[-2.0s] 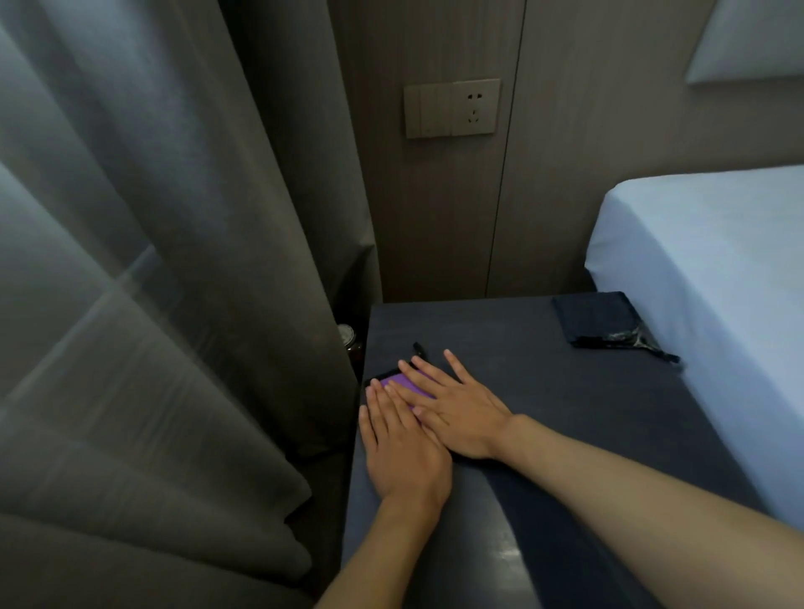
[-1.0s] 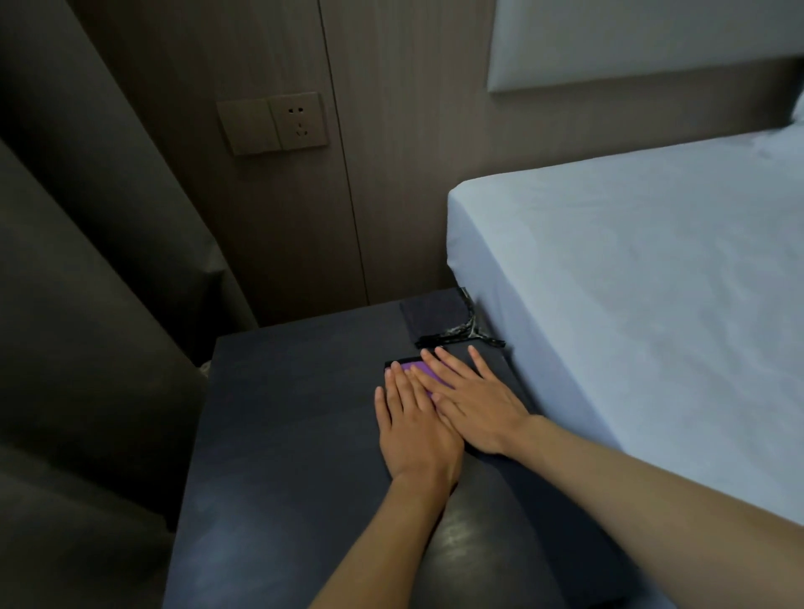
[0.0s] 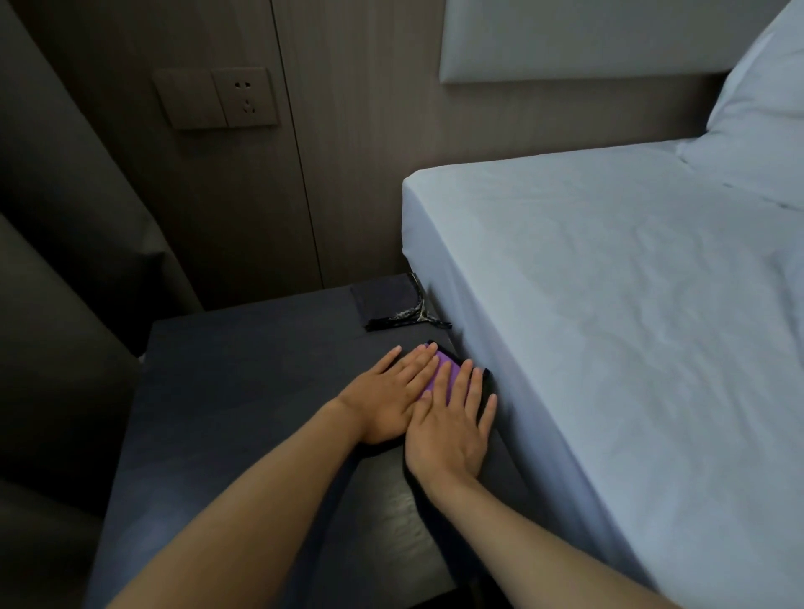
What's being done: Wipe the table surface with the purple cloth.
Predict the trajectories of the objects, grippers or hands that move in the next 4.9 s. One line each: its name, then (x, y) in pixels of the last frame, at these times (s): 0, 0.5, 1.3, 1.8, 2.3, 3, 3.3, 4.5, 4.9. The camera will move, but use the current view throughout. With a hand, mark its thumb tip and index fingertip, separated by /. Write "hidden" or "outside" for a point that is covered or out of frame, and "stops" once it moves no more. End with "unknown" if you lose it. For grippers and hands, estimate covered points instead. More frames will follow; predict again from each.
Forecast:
purple and dark gray cloth: (438, 385) (395, 407) (235, 425) (159, 460) (138, 514) (226, 522) (308, 478) (474, 483) (426, 500)
left hand: (430, 392)/(440, 353) (387, 415)/(399, 373) (224, 441)/(232, 392) (155, 488)/(149, 431) (141, 556)/(107, 491) (253, 547)/(194, 496) (339, 512)/(291, 469) (464, 510)/(474, 447) (411, 525)/(424, 459)
right hand: (433, 394)/(452, 357) (379, 410)/(414, 377) (218, 434)/(245, 386) (150, 469)/(158, 417) (130, 532)/(122, 475) (240, 532)/(210, 479) (323, 495)/(296, 443) (448, 497)/(482, 463) (394, 523)/(446, 460)

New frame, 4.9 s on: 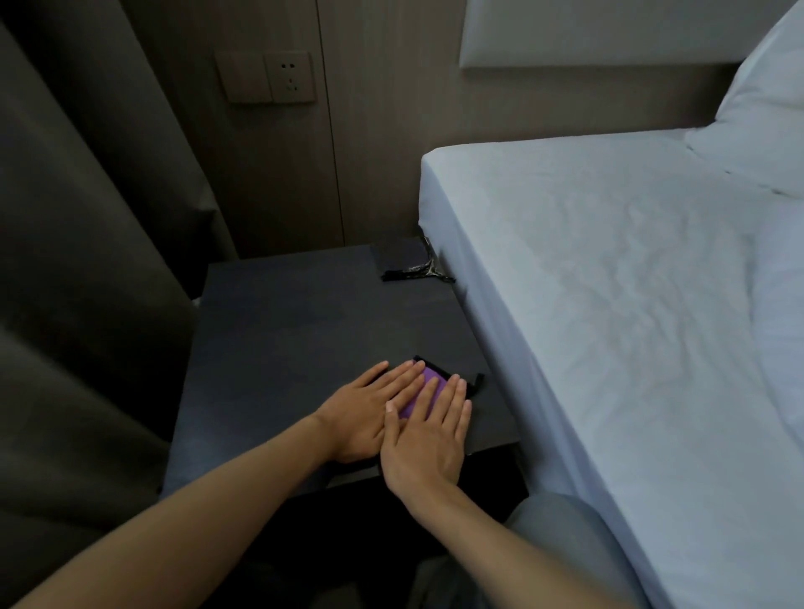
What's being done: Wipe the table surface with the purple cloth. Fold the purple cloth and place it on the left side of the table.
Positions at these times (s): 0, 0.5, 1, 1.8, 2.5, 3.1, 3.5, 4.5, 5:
purple and dark gray cloth: (422, 398) (313, 392) (212, 431) (351, 437) (456, 403) (475, 373) (430, 308) outside outside
left hand: (410, 417)/(423, 373) (305, 417)/(309, 367) (228, 451)/(194, 409) (366, 471)/(332, 431) (461, 434)/(439, 402) (479, 395)/(463, 352) (409, 303)/(403, 283) outside outside
right hand: (396, 401)/(440, 373) (284, 402)/(321, 362) (199, 444)/(203, 398) (358, 448)/(347, 417) (465, 425)/(457, 394) (481, 373)/(483, 338) (424, 296)/(445, 255) outside outside

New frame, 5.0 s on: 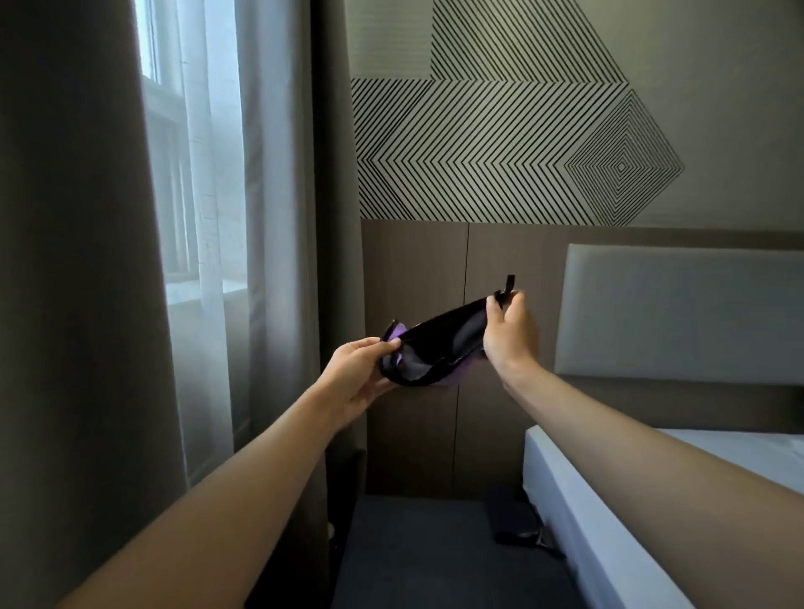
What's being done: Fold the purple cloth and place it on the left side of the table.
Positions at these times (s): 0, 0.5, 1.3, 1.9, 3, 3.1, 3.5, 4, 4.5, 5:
purple and dark gray cloth: (442, 347) (470, 376) (426, 420) (468, 423) (435, 355) (435, 355) (441, 348) (460, 392) (445, 352) (447, 343)
left hand: (401, 345)/(401, 346) (436, 366)/(434, 375) (392, 321)/(413, 355) (376, 385)/(383, 384) (387, 324)/(383, 310) (382, 323)/(380, 314) (395, 326)/(373, 329) (461, 354)/(467, 367) (428, 312)/(438, 311) (423, 316)/(423, 307)
right hand: (497, 296)/(500, 303) (477, 280)/(481, 292) (488, 386)/(488, 342) (501, 370)/(500, 364) (505, 322)/(501, 299) (505, 314)/(499, 303) (501, 283)/(496, 293) (458, 291)/(464, 307) (529, 339)/(497, 397) (477, 312)/(472, 309)

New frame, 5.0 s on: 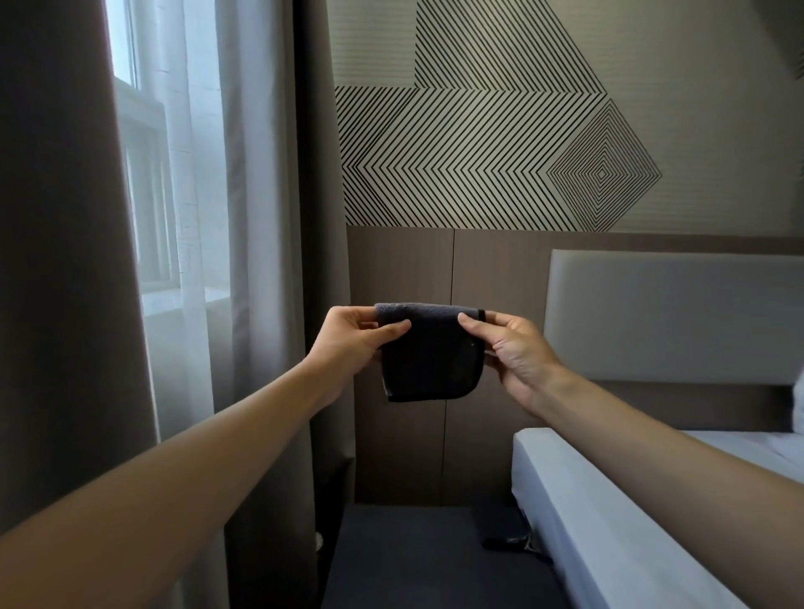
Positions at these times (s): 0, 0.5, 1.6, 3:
purple and dark gray cloth: (430, 352) (433, 367) (451, 494) (458, 526)
left hand: (406, 325)/(406, 316) (411, 341)/(388, 345) (431, 480)/(435, 478) (465, 520)/(455, 494)
right hand: (459, 321)/(454, 318) (462, 336)/(475, 316) (463, 480)/(460, 480) (479, 516)/(482, 496)

